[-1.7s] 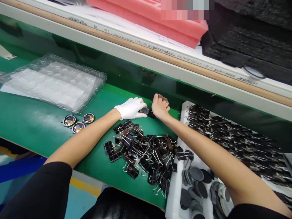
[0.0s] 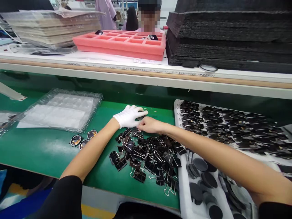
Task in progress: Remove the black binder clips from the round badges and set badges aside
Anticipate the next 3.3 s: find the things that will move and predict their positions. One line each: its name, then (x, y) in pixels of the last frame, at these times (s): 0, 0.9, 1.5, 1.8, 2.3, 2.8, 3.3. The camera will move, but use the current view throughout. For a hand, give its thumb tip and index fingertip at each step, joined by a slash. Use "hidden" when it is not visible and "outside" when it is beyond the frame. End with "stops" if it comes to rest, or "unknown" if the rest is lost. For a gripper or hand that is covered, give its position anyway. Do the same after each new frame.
black binder clip: (141, 117) (140, 116) (144, 117) (146, 118) (144, 114) (142, 115) (144, 112)
left hand: (153, 121)/(159, 112) (156, 121)/(153, 114) (158, 121)/(155, 115) (160, 122)/(156, 115) (156, 113)/(155, 113) (156, 108)/(150, 113) (156, 106)/(151, 114)
right hand: (150, 126)/(156, 131) (161, 100)/(163, 101) (167, 102)/(166, 103) (167, 102)/(166, 103) (165, 97)/(162, 104) (158, 121)/(161, 122) (161, 118)/(159, 116)

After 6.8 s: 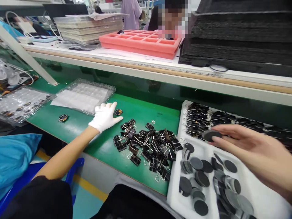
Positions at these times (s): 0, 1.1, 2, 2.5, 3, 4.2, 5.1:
round black and orange badge: hidden (169, 107) (188, 136) (202, 171) (186, 167) (192, 162) (192, 168)
dark grey round disc: (212, 136) (171, 109) (183, 132) (201, 168) (188, 165) (191, 161) (192, 166)
black binder clip: hidden hidden hidden hidden (183, 154) (176, 155) (184, 168)
left hand: (132, 116)/(128, 104) (183, 113)/(184, 109) (191, 131)/(188, 133) (180, 114)/(176, 109) (195, 149)/(184, 154) (180, 160)/(171, 163) (217, 155)/(212, 157)
right hand: (219, 137)/(220, 129) (180, 118)/(182, 111) (206, 149)/(215, 129) (220, 175)/(207, 162) (206, 176)/(204, 166) (204, 171)/(209, 164) (203, 177)/(210, 169)

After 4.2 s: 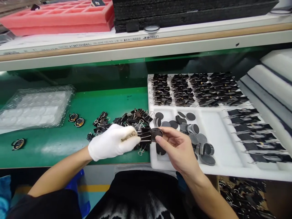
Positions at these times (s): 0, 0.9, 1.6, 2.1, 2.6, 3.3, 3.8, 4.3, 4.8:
round black and orange badge: (156, 134) (154, 139) (146, 141) (147, 139) (182, 145) (213, 110) hidden hidden hidden
round black and orange badge: (79, 122) (79, 122) (79, 122) (79, 122) (79, 122) (79, 122) (79, 122) (103, 128) (144, 138)
dark grey round disc: (156, 133) (154, 138) (146, 139) (147, 137) (182, 143) (213, 108) hidden hidden hidden
black binder clip: (146, 134) (148, 143) hidden hidden (182, 151) (219, 112) hidden hidden hidden
black binder clip: hidden hidden (138, 130) (147, 131) (181, 138) (205, 110) hidden hidden hidden
left hand: (149, 137)/(143, 143) (167, 119)/(166, 123) (154, 102)/(140, 121) (162, 103)/(147, 123) (182, 106)/(179, 119) (114, 116)/(122, 119) (91, 128)/(85, 123) (107, 125)/(105, 127) (155, 145)/(152, 145)
right hand: (167, 137)/(170, 129) (165, 142)/(168, 133) (156, 142)/(156, 135) (157, 138)/(164, 122) (207, 135)/(196, 137) (227, 112)/(227, 106) unknown

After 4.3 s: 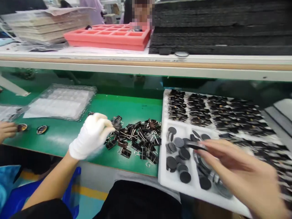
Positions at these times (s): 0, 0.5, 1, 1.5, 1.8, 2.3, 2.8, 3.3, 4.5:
round black and orange badge: (126, 129) (161, 146) (172, 144) (174, 146) (173, 150) (179, 143) (178, 145) (186, 143) (174, 141)
dark grey round disc: hidden (167, 148) (171, 142) (171, 145) (171, 149) (176, 142) (176, 144) (183, 142) (171, 139)
black binder clip: hidden hidden hidden (167, 136) (165, 139) (165, 138) (167, 144) (178, 148) hidden
left hand: (125, 126)/(122, 127) (169, 155)/(166, 154) (167, 117)/(155, 122) (170, 132)/(163, 137) (171, 148)/(155, 140) (170, 143)/(156, 143) (168, 144)/(158, 144) (162, 111)/(155, 116) (186, 99)/(176, 123)

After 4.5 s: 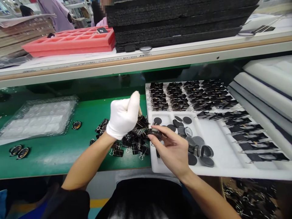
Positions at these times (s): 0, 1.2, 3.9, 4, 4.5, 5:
round black and orange badge: (77, 125) (77, 125) (85, 125) (88, 119) (149, 125) (156, 116)
dark grey round disc: hidden hidden hidden (168, 118) (153, 125) (156, 116)
black binder clip: (143, 122) (151, 120) hidden hidden hidden hidden
left hand: (153, 92)/(154, 116) (168, 93)/(163, 114) (106, 120)/(96, 111) (110, 116)/(100, 106) (156, 122)/(167, 102) (167, 122)/(171, 102)
right hand: (163, 134)/(163, 126) (172, 132)/(170, 114) unknown

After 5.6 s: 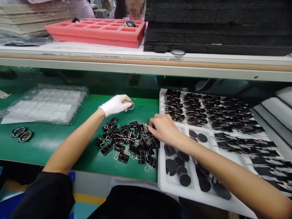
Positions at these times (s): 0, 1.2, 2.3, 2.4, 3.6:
round black and orange badge: (130, 106) (129, 111) (133, 112) (132, 112) (132, 114)
dark grey round disc: (130, 105) (129, 110) (134, 111) (131, 111) (132, 113)
black binder clip: (146, 128) (139, 113) (139, 111) (136, 111) (127, 112)
left hand: (145, 104)/(144, 104) (142, 112)/(139, 108) (146, 113)/(144, 108) (146, 113)/(143, 108) (140, 117)/(139, 109)
right hand: (161, 124)/(165, 128) (147, 92)/(150, 94) (149, 93)/(151, 96) (149, 90)/(152, 94) (147, 92)/(150, 95)

